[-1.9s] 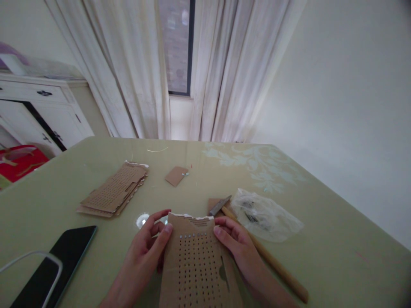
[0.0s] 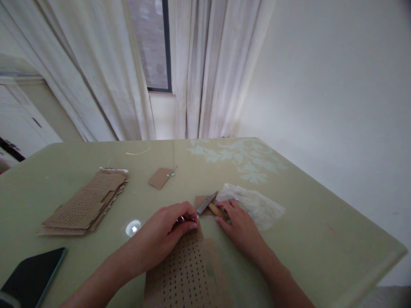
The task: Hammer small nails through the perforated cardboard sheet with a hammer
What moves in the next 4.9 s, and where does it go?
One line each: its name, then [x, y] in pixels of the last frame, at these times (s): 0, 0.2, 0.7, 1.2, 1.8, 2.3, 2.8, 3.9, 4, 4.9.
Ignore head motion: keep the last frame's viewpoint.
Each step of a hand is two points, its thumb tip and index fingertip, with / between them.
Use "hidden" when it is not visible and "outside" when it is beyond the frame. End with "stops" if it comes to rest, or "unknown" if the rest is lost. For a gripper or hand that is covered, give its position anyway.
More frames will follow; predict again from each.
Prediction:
perforated cardboard sheet: [183, 272] [183, 272] [183, 272] [183, 272] [183, 272] [183, 272] [196, 292] [180, 270] [178, 270] [172, 236]
wooden-handled hammer: [241, 238] [241, 238] [240, 239] [247, 236] [273, 255] [273, 263] [272, 265] [247, 237] [247, 238] [239, 240]
left hand: [196, 221]/[198, 227] [196, 220]/[197, 227] [197, 223]/[199, 229] [197, 223]/[201, 228] [197, 225]/[200, 234] [198, 227]/[201, 237] [206, 246]/[202, 230] [189, 228]/[192, 214] [189, 227]/[189, 219] [158, 189]/[150, 166]
right hand: [219, 218]/[216, 208] [219, 218]/[215, 208] [219, 218]/[214, 209] [224, 215]/[223, 210] [243, 226]/[233, 208] [241, 233]/[229, 214] [242, 236]/[231, 216] [222, 217]/[216, 210] [222, 217]/[217, 212] [186, 190]/[180, 186]

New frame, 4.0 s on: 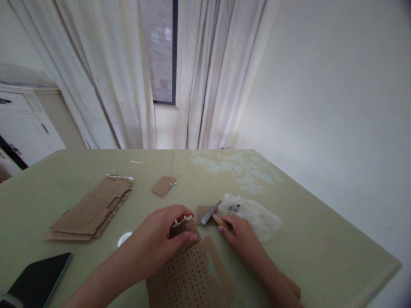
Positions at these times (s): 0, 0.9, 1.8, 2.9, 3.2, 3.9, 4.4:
perforated cardboard sheet: [185, 272] [185, 235] [185, 238] [184, 237] [185, 238] [188, 235] [196, 228]
wooden-handled hammer: [247, 248] [241, 242] hidden hidden hidden hidden hidden
small metal nail: hidden hidden hidden [173, 209] [173, 209] [173, 209] [178, 215]
left hand: [193, 233]/[193, 226] [169, 195]/[160, 174] [183, 210]/[186, 199] [165, 203]/[172, 214] [166, 205]/[171, 214] [152, 194]/[165, 184] [155, 255]/[184, 228]
right hand: [222, 227]/[217, 221] [194, 196]/[188, 192] [189, 204]/[186, 200] [190, 201]/[188, 194] [189, 203]/[187, 198] [188, 195]/[189, 191] [192, 196]/[200, 203]

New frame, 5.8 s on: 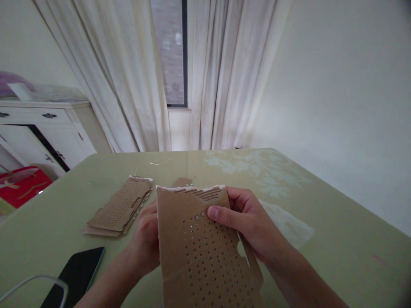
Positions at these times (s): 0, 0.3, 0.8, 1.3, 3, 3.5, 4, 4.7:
perforated cardboard sheet: [205, 255] [207, 258] [209, 236] [214, 269] [194, 260] [199, 259] [221, 257] [224, 246]
small metal nail: [197, 217] [197, 217] [197, 217] [205, 235] hidden hidden hidden hidden
left hand: [190, 219]/[184, 235] [184, 224]/[180, 242] [181, 200]/[189, 188] [194, 226]/[198, 226] unknown
right hand: [208, 214]/[203, 206] [204, 222]/[199, 211] [211, 196]/[215, 203] [212, 229]/[240, 251] [206, 223]/[200, 216] [205, 216]/[206, 211] [223, 202]/[223, 206] [230, 192]/[232, 194]

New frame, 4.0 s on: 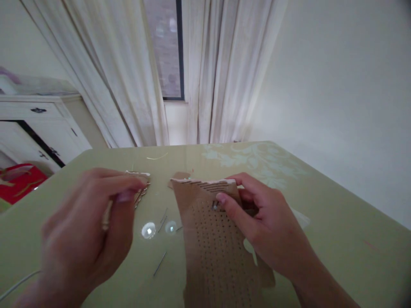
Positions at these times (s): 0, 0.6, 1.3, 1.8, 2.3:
perforated cardboard sheet: [218, 248] [221, 238] [219, 239] [214, 245] [208, 271]
small metal nail: [214, 204] [214, 204] [214, 204] [214, 204] [199, 232]
right hand: [220, 195]/[220, 199] [227, 184]/[229, 187] [225, 187]/[227, 194] [213, 200]/[217, 207] [207, 226]/[221, 239]

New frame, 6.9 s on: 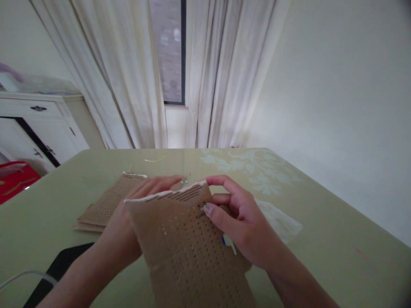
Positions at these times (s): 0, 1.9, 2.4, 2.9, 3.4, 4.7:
perforated cardboard sheet: [191, 255] [235, 242] [234, 240] [226, 241] [212, 248] [241, 253]
right hand: [203, 206]/[199, 187] [233, 188]/[226, 178] [232, 188]/[225, 178] [224, 187]/[221, 193] [214, 191]/[206, 196] [224, 195]/[221, 188]

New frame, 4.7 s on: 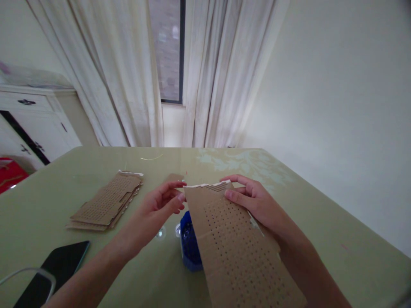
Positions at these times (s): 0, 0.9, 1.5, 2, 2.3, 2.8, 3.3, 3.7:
perforated cardboard sheet: [236, 248] [205, 262] stops
small metal nail: hidden hidden hidden [158, 229] [162, 217] [187, 222] [190, 226] [190, 227]
left hand: [186, 194]/[189, 188] [188, 214]/[187, 217] [184, 211]/[183, 215] [147, 234]/[152, 235] [158, 216]/[156, 224] [185, 222]/[186, 226] [190, 223]/[191, 232] [186, 224]/[191, 231]
right hand: [220, 194]/[218, 187] [210, 220]/[209, 216] [209, 224]/[210, 220] stops

